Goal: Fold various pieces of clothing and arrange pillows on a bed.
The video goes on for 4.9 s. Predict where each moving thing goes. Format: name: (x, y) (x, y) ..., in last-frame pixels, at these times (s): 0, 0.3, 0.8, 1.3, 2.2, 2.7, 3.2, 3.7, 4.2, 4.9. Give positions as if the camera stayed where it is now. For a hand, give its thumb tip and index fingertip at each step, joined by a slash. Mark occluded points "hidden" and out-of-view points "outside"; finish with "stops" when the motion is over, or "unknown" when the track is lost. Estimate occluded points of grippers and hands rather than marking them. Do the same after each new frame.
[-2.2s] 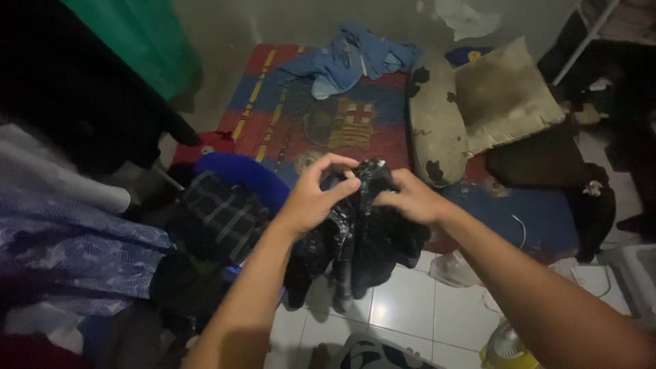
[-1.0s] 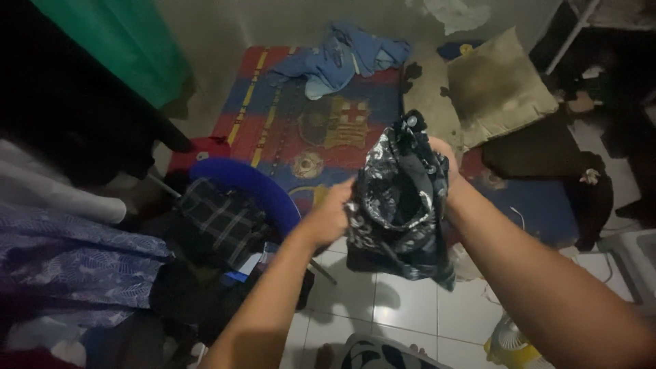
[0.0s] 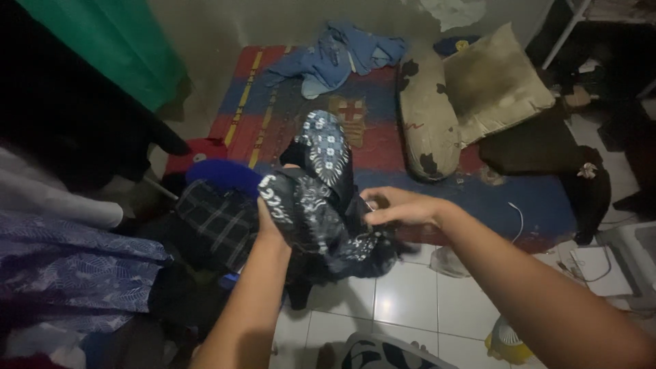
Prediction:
black patterned shirt: (326, 210) (312, 210) (347, 205) (396, 192) (385, 239) (364, 228) (376, 223) (360, 220) (361, 227) (362, 192)
left hand: (282, 173)/(298, 175) (254, 168)/(265, 169) (257, 204)/(263, 183) (316, 245)/(293, 214) (361, 250)/(352, 230) (323, 213)/(329, 200) (360, 216)/(354, 178) (317, 175)/(330, 161) (320, 202)/(320, 200) (330, 183)/(326, 167)
right hand: (367, 216)/(361, 193) (360, 209)/(353, 186) (421, 156)/(422, 137) (458, 139)/(470, 130) (386, 202)/(388, 183) (404, 178)/(406, 163) (384, 182)/(377, 162) (389, 194)/(386, 179) (399, 161)/(400, 163) (362, 191)/(366, 165)

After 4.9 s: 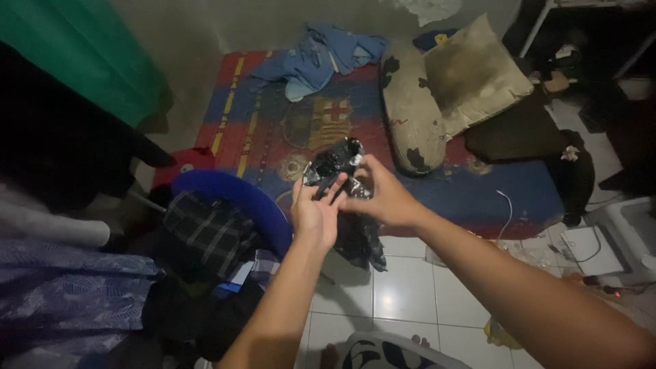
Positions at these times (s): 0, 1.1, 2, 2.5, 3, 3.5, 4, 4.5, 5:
black patterned shirt: (348, 195) (386, 220) (377, 222) (393, 194) (390, 216) (383, 203) (359, 195) (334, 211) (257, 250)
left hand: (316, 187)/(312, 171) (315, 216)/(308, 187) (342, 247)/(333, 231) (317, 255)/(315, 246) (314, 276)/(307, 265) (274, 237)/(273, 219) (244, 223)/(237, 213) (224, 280)/(219, 278) (147, 352)/(143, 352)
right hand: (349, 193)/(351, 167) (414, 144)/(410, 148) (420, 128)/(416, 137) (458, 109)/(452, 111) (491, 114)/(484, 115) (537, 108)/(521, 116) (512, 108)/(499, 116) (447, 98)/(441, 104) (338, 95)/(337, 97)

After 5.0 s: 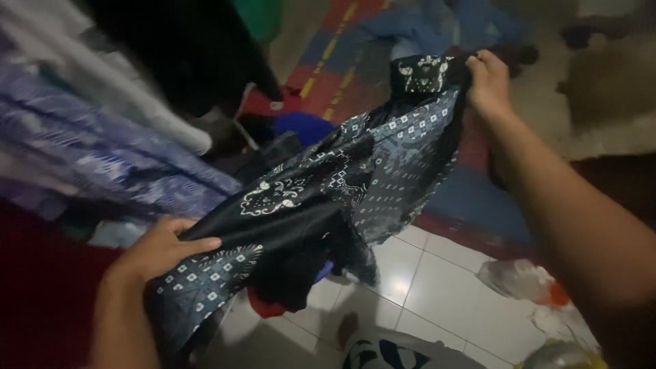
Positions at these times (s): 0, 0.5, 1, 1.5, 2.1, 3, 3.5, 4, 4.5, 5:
black patterned shirt: (333, 190) (301, 204) (307, 216) (287, 227) (315, 218) (352, 199) (352, 198) (349, 198) (359, 200) (397, 198)
left hand: (220, 238)/(214, 237) (184, 280)/(182, 278) (180, 291)/(164, 286) (188, 270)/(182, 265) (265, 220)/(248, 205) (317, 180)/(315, 189) (320, 171)/(336, 177) (310, 174)/(304, 177) (345, 148)/(347, 152) (388, 136)/(389, 137)
right hand: (474, 58)/(469, 60) (370, 55)/(368, 53) (342, 87)/(344, 82) (341, 168)/(341, 137) (308, 177)/(306, 204) (361, 200)/(344, 184) (356, 217)/(338, 200) (368, 228)/(369, 202) (383, 236)/(384, 237) (420, 246)/(405, 238)

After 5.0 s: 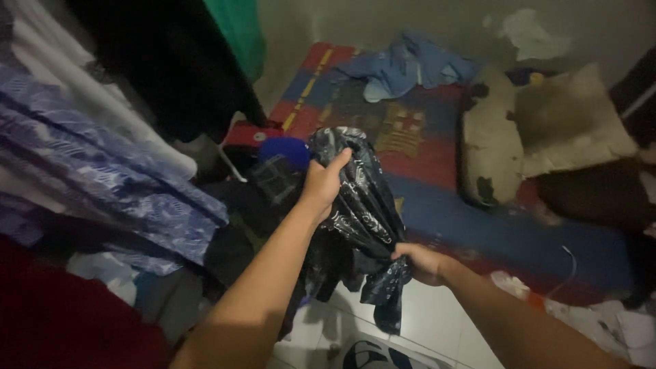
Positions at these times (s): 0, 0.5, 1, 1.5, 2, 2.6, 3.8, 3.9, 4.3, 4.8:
black patterned shirt: (364, 210) (433, 208) (487, 237) (470, 277) (488, 234) (461, 234) (478, 245) (480, 239) (492, 221) (478, 234)
left hand: (348, 152)/(350, 154) (447, 158)/(449, 156) (507, 196)/(499, 178) (502, 222)/(480, 210) (458, 217)/(427, 209) (436, 210)/(454, 211) (465, 207)/(459, 193) (467, 215)/(447, 192) (438, 198)/(453, 202) (429, 211)/(456, 219)
right hand: (390, 256)/(378, 251) (454, 267)/(455, 251) (522, 258)/(579, 185) (480, 242)/(473, 233) (522, 198)/(505, 201) (480, 215)/(478, 213) (481, 233)/(484, 220) (494, 229)/(491, 222) (526, 212)/(497, 218) (505, 221)/(495, 224)

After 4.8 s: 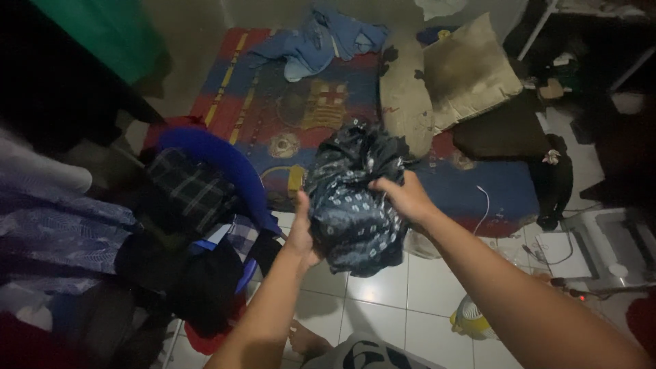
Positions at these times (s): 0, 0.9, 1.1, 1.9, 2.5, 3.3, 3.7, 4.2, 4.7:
black patterned shirt: (356, 200) (346, 216) (340, 212) (245, 227) (195, 201) (196, 196) (194, 194) (189, 193) (174, 172)
left hand: (302, 192)/(337, 191) (315, 206)/(329, 204) (285, 204)/(316, 206) (202, 229)/(201, 218) (170, 224)/(137, 214) (171, 224)/(162, 186) (173, 215)/(163, 176) (172, 196)/(163, 173) (210, 163)/(213, 164)
right hand: (375, 182)/(371, 186) (361, 197)/(353, 205) (350, 202)/(351, 200) (231, 207)/(239, 191) (188, 221)/(184, 188) (197, 223)/(188, 190) (199, 226)/(192, 191) (228, 197)/(232, 196) (310, 191)/(319, 203)

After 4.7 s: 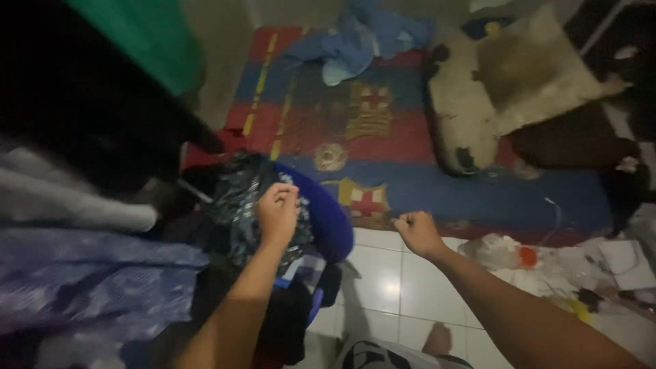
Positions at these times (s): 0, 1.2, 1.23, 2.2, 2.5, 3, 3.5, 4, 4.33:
beige bolster pillow with dark patches: (459, 100) (459, 100) (459, 100) (459, 100) (472, 95) (467, 90) (476, 134) (451, 161) (448, 163)
left hand: (296, 191)/(298, 192) (403, 109)/(405, 109) (403, 107)/(405, 107) (411, 63)/(412, 63) (413, 58)/(416, 58) (429, 62)/(431, 61) (453, 92)/(451, 103) (432, 133)/(454, 139) (424, 132)/(432, 134)
right hand: (397, 220)/(405, 233) (490, 150)/(487, 157) (487, 147)/(485, 156) (477, 125)/(479, 130) (476, 127)/(478, 127) (509, 59)/(510, 61) (537, 42)/(535, 60) (489, 58)/(497, 67) (490, 62)/(501, 68)

